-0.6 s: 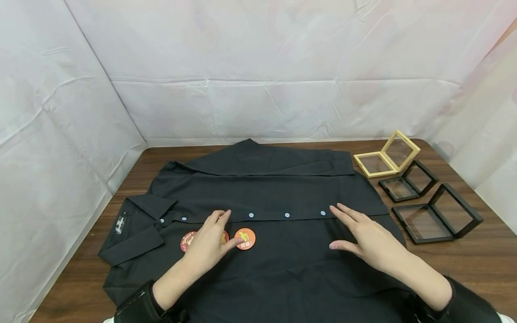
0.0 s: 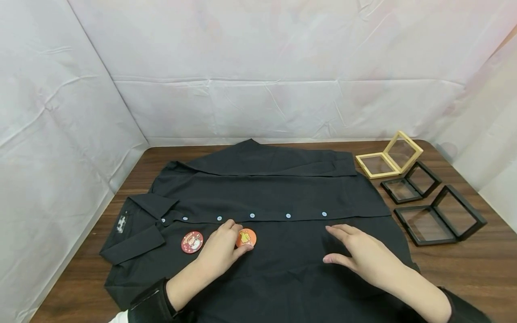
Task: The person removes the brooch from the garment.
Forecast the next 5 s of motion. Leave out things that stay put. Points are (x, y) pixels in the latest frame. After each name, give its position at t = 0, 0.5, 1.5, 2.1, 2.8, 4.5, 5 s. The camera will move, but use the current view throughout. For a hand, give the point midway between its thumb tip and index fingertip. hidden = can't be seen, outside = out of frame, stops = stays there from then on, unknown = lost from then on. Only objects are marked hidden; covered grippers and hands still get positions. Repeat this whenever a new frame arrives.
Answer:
round orange pin badge: (246, 239) (249, 238) hidden hidden hidden (236, 223) (235, 222)
left hand: (246, 242) (248, 246) (251, 244) (248, 243) (245, 242) (235, 227) (233, 227)
right hand: (326, 246) (321, 260) (310, 278) (310, 280) (307, 278) (297, 269) (297, 269)

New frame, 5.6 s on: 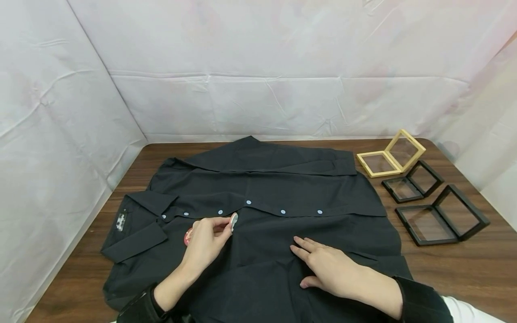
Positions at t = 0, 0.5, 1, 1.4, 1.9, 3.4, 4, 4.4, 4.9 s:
right hand: (295, 269) (281, 259) (269, 239) (256, 223) (246, 213) (238, 218) stops

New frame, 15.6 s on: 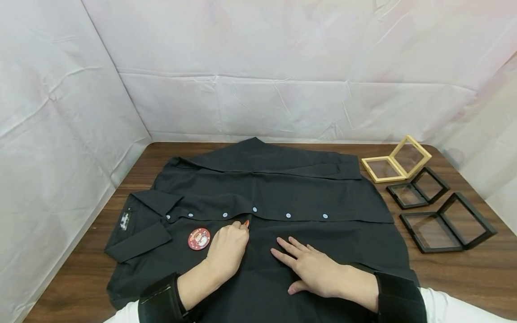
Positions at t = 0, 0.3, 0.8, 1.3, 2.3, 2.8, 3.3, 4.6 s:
round orange pin badge: (247, 224) (246, 226) (246, 230) (246, 230) (248, 231) (256, 225) (266, 215) (284, 211)
left hand: (239, 234) (239, 235) (238, 238) (238, 239) (244, 238) (253, 228) (261, 218) (275, 213)

